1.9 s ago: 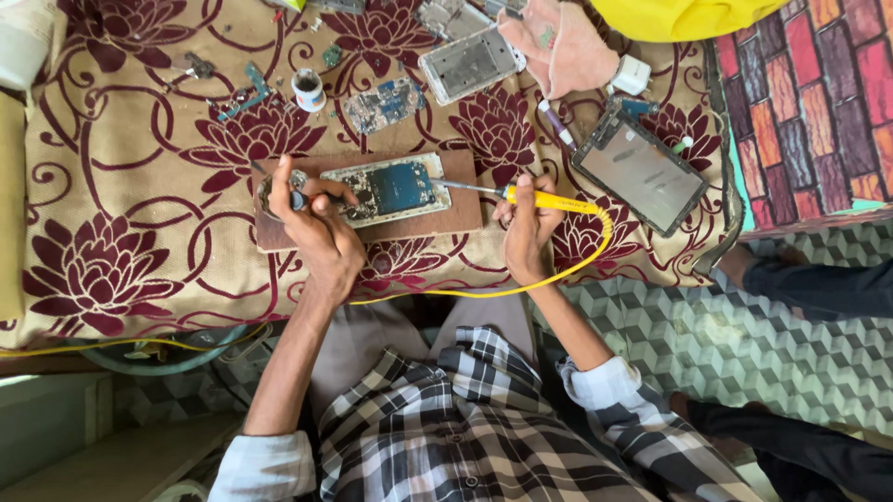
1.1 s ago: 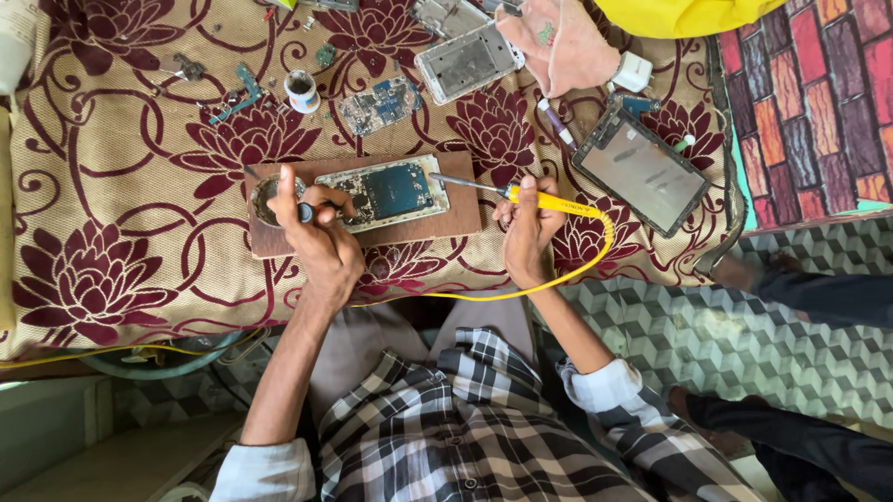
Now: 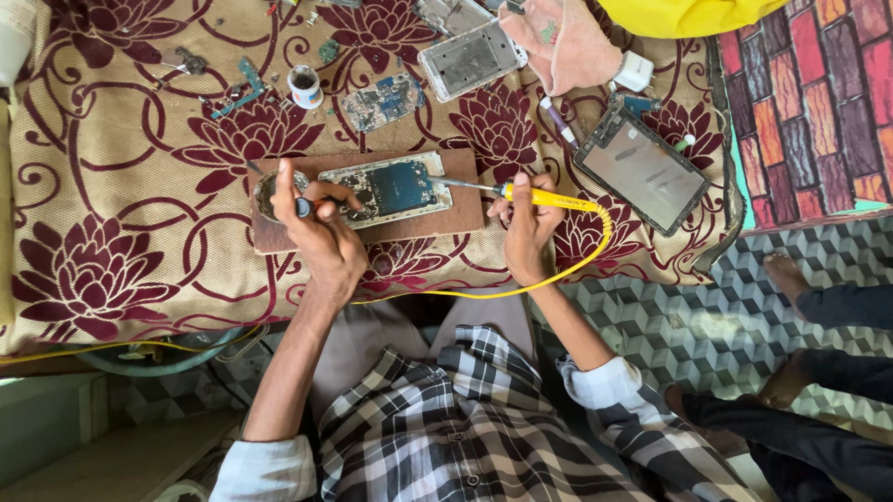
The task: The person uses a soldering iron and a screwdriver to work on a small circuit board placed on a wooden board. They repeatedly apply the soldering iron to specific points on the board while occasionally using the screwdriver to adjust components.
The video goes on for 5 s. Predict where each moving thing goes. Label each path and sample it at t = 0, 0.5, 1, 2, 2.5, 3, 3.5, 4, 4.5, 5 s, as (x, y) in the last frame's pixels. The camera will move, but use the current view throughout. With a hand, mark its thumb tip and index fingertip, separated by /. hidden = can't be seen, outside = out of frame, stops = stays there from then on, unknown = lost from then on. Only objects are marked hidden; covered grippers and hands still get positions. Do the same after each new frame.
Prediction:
yellow soldering iron: (525, 194) (527, 196) (484, 205) (359, 213) (372, 210) (368, 218) (376, 207) (386, 206) (386, 213) (434, 210)
small screwdriver with grey cap: (314, 208) (317, 207) (208, 227) (202, 218) (208, 216) (205, 216) (205, 213) (214, 214) (214, 215) (206, 217)
left hand: (313, 192)/(280, 159) (316, 192)/(290, 168) (200, 231)/(144, 210) (201, 214)/(165, 197) (208, 210)/(179, 194) (205, 204)/(180, 191) (210, 204)/(186, 192) (213, 206)/(192, 192) (215, 207)/(190, 193) (202, 210)/(179, 195)
right hand: (519, 179)/(514, 199) (519, 182)/(518, 191) (462, 203)/(467, 187) (334, 212)/(340, 194) (348, 210)/(351, 191) (342, 214)/(348, 193) (351, 204)/(355, 190) (355, 206)/(360, 191) (359, 209)/(364, 192) (407, 202)/(403, 197)

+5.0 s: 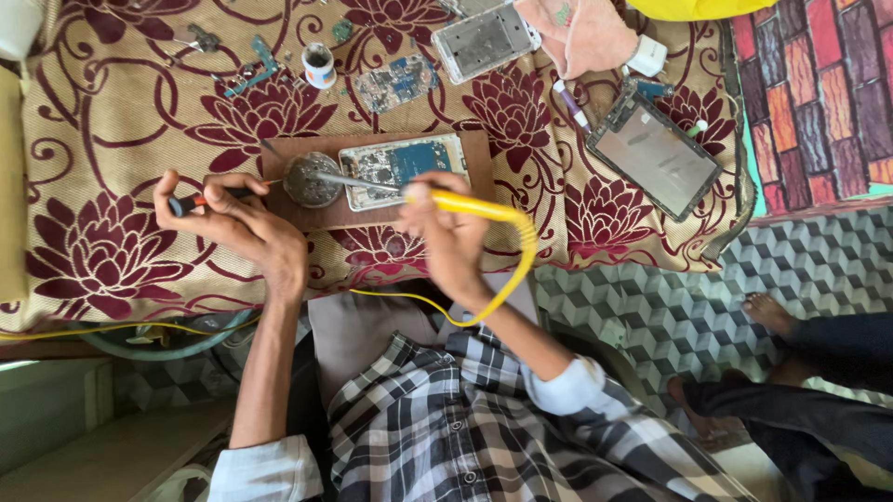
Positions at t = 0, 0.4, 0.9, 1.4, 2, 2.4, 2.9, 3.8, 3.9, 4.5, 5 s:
yellow soldering iron: (441, 199) (542, 177) (558, 183) (550, 190) (552, 189) (549, 185) (546, 188) (544, 195) (543, 197) (520, 172) (546, 179)
small screwdriver with grey cap: (207, 201) (301, 204) (345, 202) (351, 212) (360, 213) stops
left hand: (201, 194)/(179, 177) (307, 206)/(281, 166) (351, 191)/(334, 160) (349, 198)/(322, 172) (358, 203)/(337, 165) (363, 204)/(350, 165) (360, 205)/(347, 164) (358, 205)/(337, 156) (358, 207)/(340, 156) (360, 208)/(349, 160) (361, 208)/(350, 163)
right hand: (414, 191)/(409, 185) (546, 173)/(528, 175) (560, 169)/(546, 177) (549, 174)/(537, 184) (550, 176)/(539, 186) (550, 173)/(536, 180) (549, 175)/(538, 179) (541, 183)/(535, 189) (538, 185)/(533, 190) (502, 161)/(512, 181) (550, 160)/(543, 176)

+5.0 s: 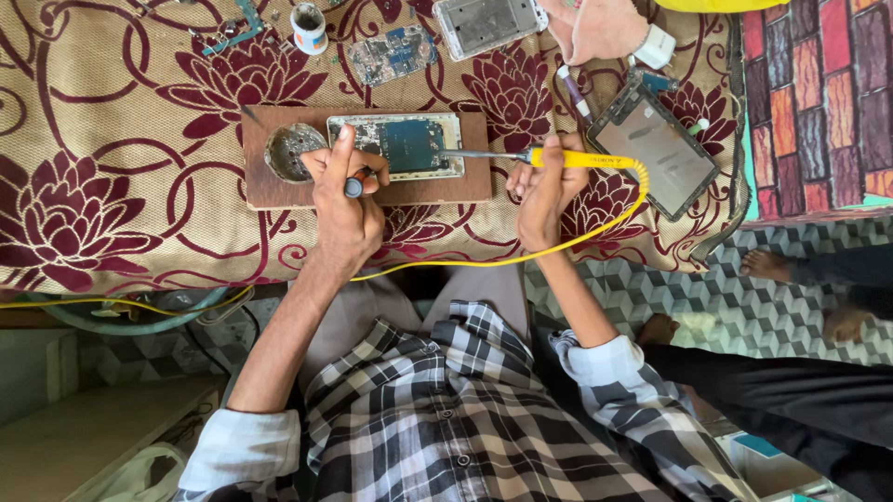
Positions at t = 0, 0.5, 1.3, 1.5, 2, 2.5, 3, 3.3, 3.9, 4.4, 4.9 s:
yellow soldering iron: (547, 158) (539, 165) (522, 80) (529, 99) (535, 127) (547, 177) (539, 192) (531, 192) (535, 192) stops
right hand: (553, 138)/(544, 155) (543, 148)/(537, 166) (497, 72)/(515, 104) (517, 77)/(526, 110) (533, 106)/(528, 130) (554, 161)/(547, 171) (541, 179)/(542, 183) (530, 181)/(533, 185) (535, 179)/(537, 183) stops

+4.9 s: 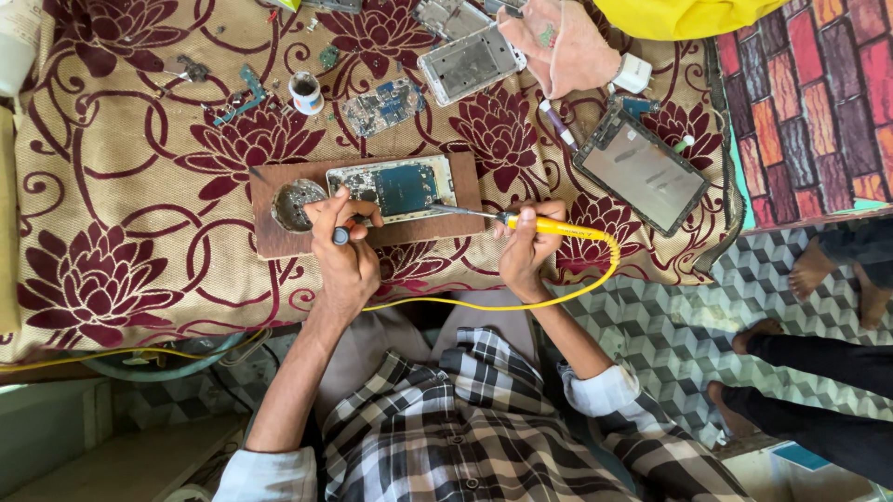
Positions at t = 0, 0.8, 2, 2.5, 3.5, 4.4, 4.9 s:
left hand: (351, 225)/(339, 188) (350, 226)/(340, 188) (351, 225)/(342, 186) (361, 236)/(366, 184) (351, 218)/(358, 186) (355, 225)/(357, 176) (359, 224)/(360, 175)
right hand: (526, 212)/(528, 216) (527, 215)/(529, 218) (524, 219)/(527, 221) (528, 219)/(532, 215) (528, 210)/(525, 217) (525, 211)/(525, 220) (542, 194)/(536, 205)

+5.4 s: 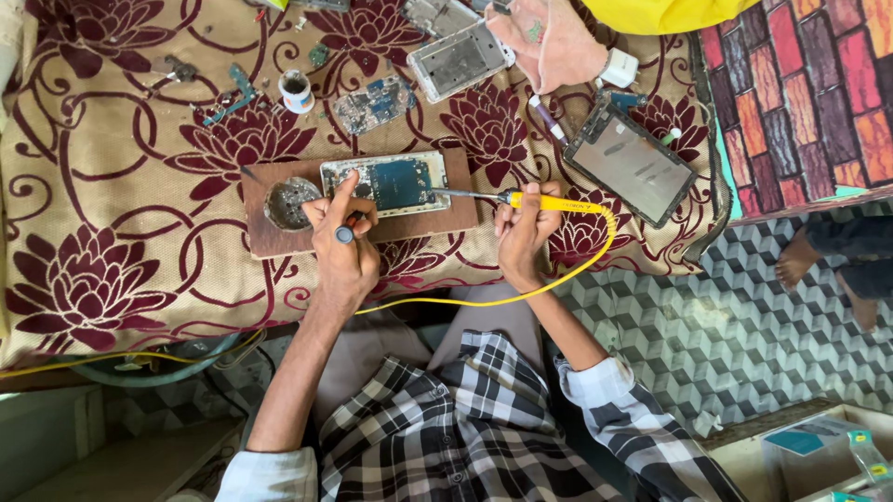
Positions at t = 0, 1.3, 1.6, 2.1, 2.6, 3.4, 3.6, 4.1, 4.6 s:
yellow soldering iron: (530, 201) (525, 204) (525, 205) (522, 204) (522, 201) (516, 201) (522, 205) (510, 211) (515, 205)
left hand: (352, 219)/(352, 176) (353, 222)/(352, 177) (352, 228)/(353, 179) (354, 226)/(355, 179) (354, 226)/(355, 179) (354, 229)/(357, 181) (355, 230)/(356, 182) (352, 228)/(362, 190) (350, 223)/(358, 194)
right hand: (532, 186)/(526, 197) (528, 191)/(524, 202) (528, 192)/(524, 200) (525, 192)/(522, 199) (524, 190)/(522, 197) (515, 196)/(517, 200) (521, 200)/(520, 202) (509, 201)/(510, 206) (511, 200)/(515, 204)

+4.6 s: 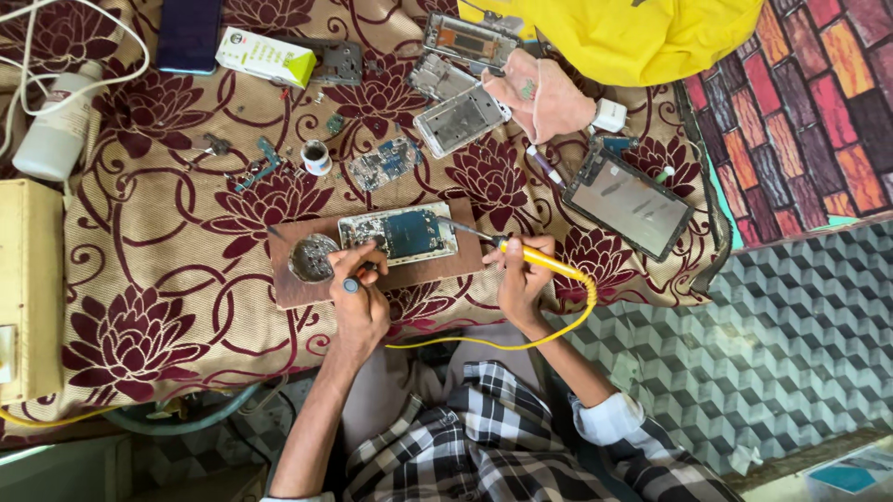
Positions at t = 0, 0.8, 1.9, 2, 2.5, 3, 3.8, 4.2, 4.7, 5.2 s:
yellow soldering iron: (516, 251) (537, 238) (430, 218) (393, 224) (354, 228) (355, 221) (360, 210) (399, 198) (491, 206) (537, 228)
small screwdriver with grey cap: (357, 279) (374, 288) (390, 300) (397, 305) (402, 305) (399, 309) (396, 305) (380, 305) (356, 291) (335, 280)
round metal solder tin: (313, 258) (313, 258) (313, 258) (313, 258) (313, 258) (313, 258) (313, 258) (294, 267) (246, 285) (246, 285)
white phone frame with blue circuit board: (398, 236) (402, 241) (394, 241) (390, 245) (403, 242) (398, 246) (399, 241) (390, 252) stops
left hand: (364, 277)/(369, 251) (374, 286)/(389, 259) (392, 297)/(398, 284) (401, 298)/(402, 291) (407, 297)/(401, 293) (404, 300)/(402, 293) (398, 299)/(400, 293) (387, 293)/(390, 289) (369, 283)/(375, 282) (348, 277)/(355, 268)
right hand: (512, 247)/(517, 250) (543, 228)/(524, 238) (409, 222)/(419, 219) (368, 231)/(378, 222) (328, 244)/(340, 228) (331, 236)/(349, 224) (342, 226)/(353, 222) (384, 194)/(389, 203) (501, 200)/(481, 218) (539, 227)/(523, 222)

